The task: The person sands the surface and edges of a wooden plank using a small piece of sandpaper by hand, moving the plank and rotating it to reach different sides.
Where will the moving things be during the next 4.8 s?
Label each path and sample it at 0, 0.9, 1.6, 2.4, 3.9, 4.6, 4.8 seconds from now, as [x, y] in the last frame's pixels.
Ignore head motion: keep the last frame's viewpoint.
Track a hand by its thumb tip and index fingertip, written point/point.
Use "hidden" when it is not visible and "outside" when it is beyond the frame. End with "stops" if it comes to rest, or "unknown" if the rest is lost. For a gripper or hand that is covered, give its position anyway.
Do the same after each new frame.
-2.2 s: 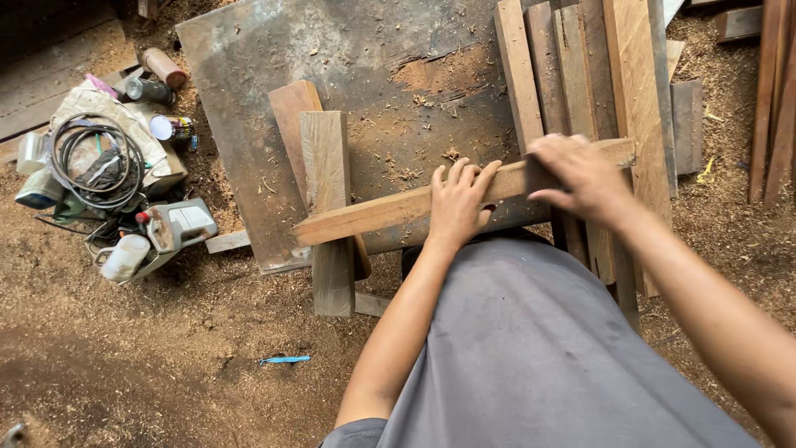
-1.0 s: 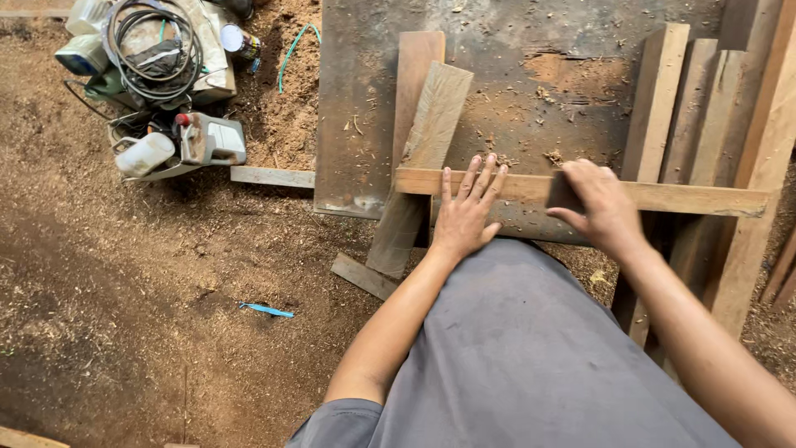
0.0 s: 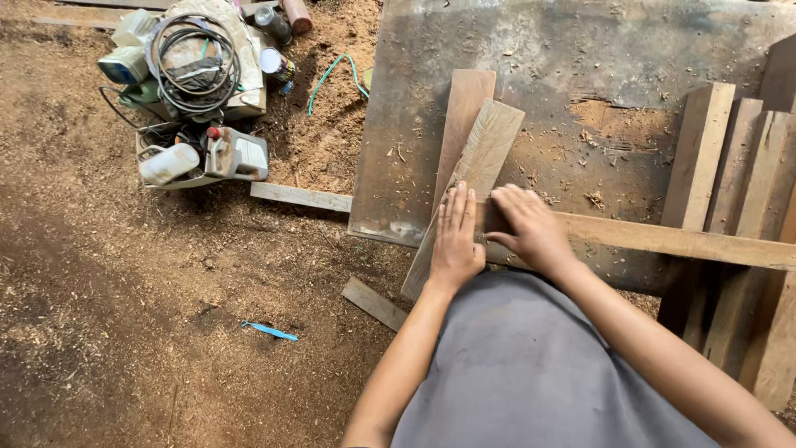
long light-brown wooden plank: [628, 236] [629, 236] [650, 241] [669, 237] [655, 249] [654, 262] [655, 261]
small dark piece of sandpaper: [498, 218] [487, 220] [572, 231] [598, 231] [611, 242] [617, 253] [599, 251]
left hand: [472, 241]/[469, 189] [483, 232]/[466, 194] [531, 250]/[545, 197] [558, 231]/[577, 208] [561, 246]/[566, 217] [558, 260]/[566, 233] [561, 259]/[569, 231]
right hand: [490, 237]/[498, 191] [486, 240]/[491, 195] [561, 249]/[579, 201] [588, 253]/[605, 201] [597, 261]/[618, 212] [598, 274]/[620, 226] [587, 270]/[605, 221]

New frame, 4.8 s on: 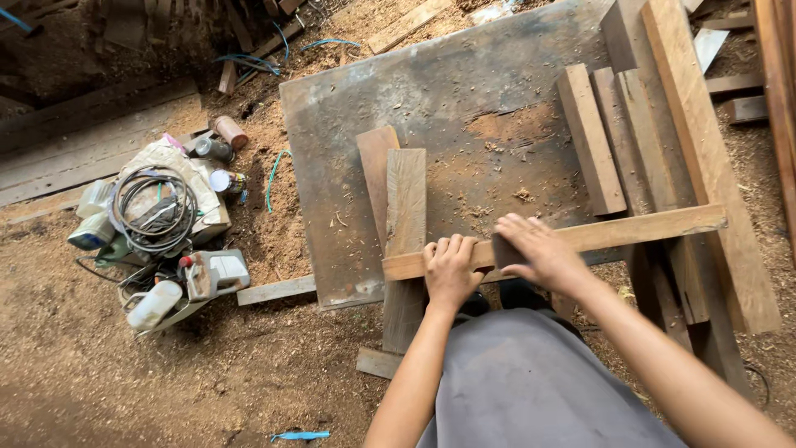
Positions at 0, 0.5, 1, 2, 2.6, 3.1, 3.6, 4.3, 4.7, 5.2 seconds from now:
long light-brown wooden plank: [555, 243] [551, 245] [551, 249] [521, 255] [526, 246] [541, 240] [556, 235] [546, 235] [548, 235] [561, 232]
small dark piece of sandpaper: [507, 250] [508, 252] [476, 255] [389, 258] [450, 260] [512, 246] [556, 231] [537, 238] [528, 240] [553, 235]
left hand: [481, 268]/[475, 242] [475, 277]/[477, 227] [455, 288]/[438, 235] [391, 285]/[365, 247] [428, 289]/[404, 237] [458, 278]/[452, 225] [483, 268]/[485, 212] [491, 264]/[503, 208] [493, 260]/[509, 207] [521, 265]/[525, 207]
right hand: [505, 271]/[501, 223] [502, 274]/[499, 226] [471, 275]/[470, 228] [394, 277]/[384, 236] [447, 280]/[442, 235] [508, 267]/[504, 220] [547, 253]/[550, 204] [533, 256]/[529, 213] [524, 261]/[520, 215] [548, 256]/[545, 210]

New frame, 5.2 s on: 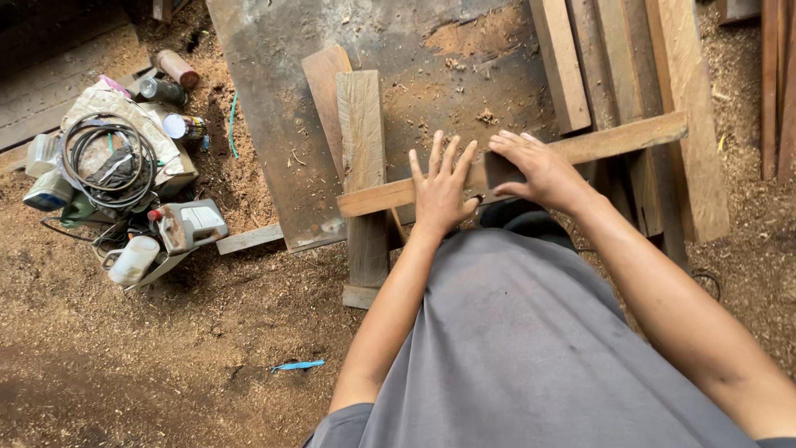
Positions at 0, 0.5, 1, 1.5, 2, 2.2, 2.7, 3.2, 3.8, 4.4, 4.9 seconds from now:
small dark piece of sandpaper: [501, 171] [535, 157] [562, 153] [581, 151] [606, 147] [569, 152] [559, 160] [580, 152] [619, 137] [617, 141] [598, 144]
left hand: [474, 203]/[472, 141] [506, 189]/[498, 135] [508, 186]/[517, 136] [508, 182]/[516, 142] [522, 175]/[518, 144] [518, 176]/[519, 142] [518, 175]/[519, 144] [520, 178]/[517, 145] [517, 175]/[518, 147] [512, 175]/[519, 147] [524, 176]/[519, 147]
right hand: [498, 193]/[492, 143] [532, 183]/[526, 134] [557, 178]/[549, 136] [575, 173]/[569, 129] [593, 166]/[587, 129] [566, 171]/[559, 137] [555, 186]/[547, 138] [573, 179]/[568, 126] [610, 152]/[606, 122] [600, 153]/[598, 133] [592, 154]/[588, 128]

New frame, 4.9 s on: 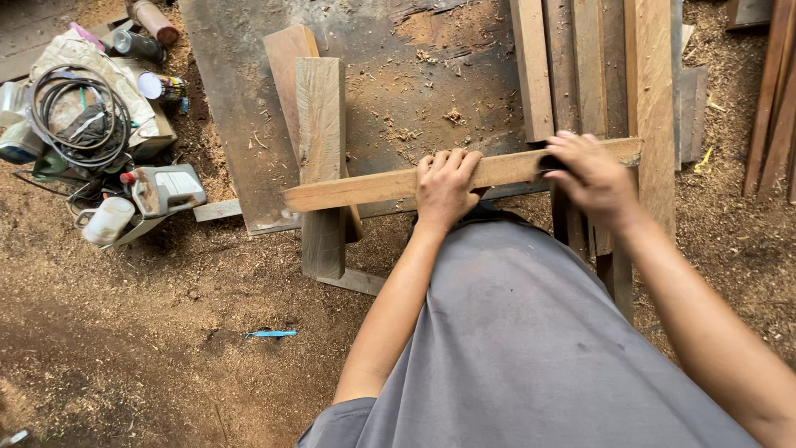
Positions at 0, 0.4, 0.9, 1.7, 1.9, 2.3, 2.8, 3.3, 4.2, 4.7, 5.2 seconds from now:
long light-brown wooden plank: [463, 175] [462, 174] [462, 176] [456, 171] [456, 170] [455, 172] [453, 173] [447, 181] [459, 168] stops
small dark piece of sandpaper: [553, 163] [550, 160] [561, 160] [559, 137] [497, 162] [516, 159] [492, 168] [499, 174] [455, 192] [530, 170] [574, 163]
left hand: [481, 187]/[476, 158] [477, 184]/[476, 157] [470, 186]/[476, 157] [474, 184]/[466, 153] [477, 175]/[466, 150] [470, 188]/[462, 156] [470, 182]/[461, 156] [470, 190]/[458, 161] [447, 188]/[469, 134] stops
right hand: [546, 174]/[544, 146] [546, 172]/[539, 141] [539, 177]/[529, 148] [553, 139]/[543, 137] [486, 173]/[481, 165] [503, 163]/[499, 158] [482, 174]/[475, 164] [489, 184]/[478, 174] [448, 197]/[452, 192] [514, 182]/[516, 188] [551, 178]/[548, 185]

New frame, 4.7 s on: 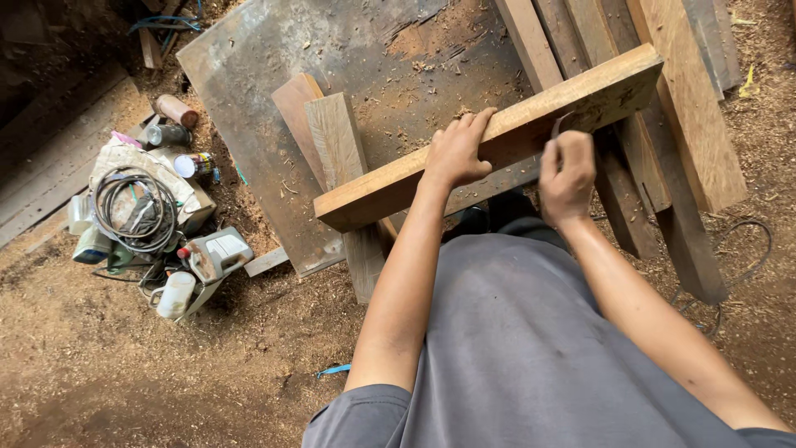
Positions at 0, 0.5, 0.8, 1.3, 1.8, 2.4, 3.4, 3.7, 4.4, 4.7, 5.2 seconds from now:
long light-brown wooden plank: [490, 142] [487, 145] [486, 146] [477, 147] [474, 153] [476, 159] [491, 148] [494, 149] [491, 150] stops
small dark piece of sandpaper: [565, 123] [608, 104] [591, 120] [625, 103] [569, 95] [563, 112] [577, 107] [507, 140] [558, 118] [527, 134] [560, 122]
left hand: [481, 166]/[490, 109] [481, 165]/[487, 112] [481, 168]/[488, 115] [476, 170]/[484, 118] [472, 168]/[487, 126] [477, 173]/[484, 136] [492, 165]/[484, 134] [498, 160]/[486, 132] [487, 166]/[485, 137] [493, 168]/[485, 134] [495, 168]/[485, 136]
right hand: [552, 140]/[555, 145] [588, 127]/[587, 134] [573, 129]/[574, 140] [609, 113]/[613, 121] [561, 113]/[554, 109] [571, 136]/[557, 133] [585, 125]/[583, 116] [521, 153]/[520, 144] [562, 130]/[560, 128] [540, 147]/[538, 141] [566, 139]/[564, 132]

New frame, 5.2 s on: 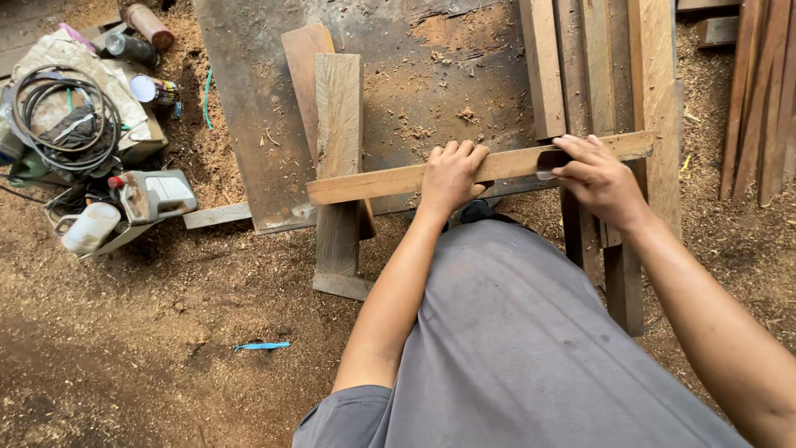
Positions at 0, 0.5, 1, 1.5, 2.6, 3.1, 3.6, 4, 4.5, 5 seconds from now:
small dark piece of sandpaper: [553, 162] [545, 159] [513, 170] [509, 164] [530, 152] [598, 144] [624, 144] [575, 147] [593, 154] [573, 152]
left hand: [482, 187]/[482, 154] [487, 184]/[489, 150] [487, 185]/[488, 151] [484, 166]/[484, 152] [498, 184]/[501, 139] [499, 185]/[505, 149] [501, 187]/[508, 150] [519, 189]/[529, 138] [495, 203]/[494, 136] [469, 182]/[476, 158]
right hand: [554, 179]/[554, 173] [542, 176]/[542, 173] [526, 183]/[526, 181] [512, 181]/[498, 168] [520, 177]/[520, 169] [585, 159]/[582, 162] [606, 156]/[608, 157] [567, 165]/[565, 161] [570, 169]/[574, 164] [553, 172]/[555, 169]

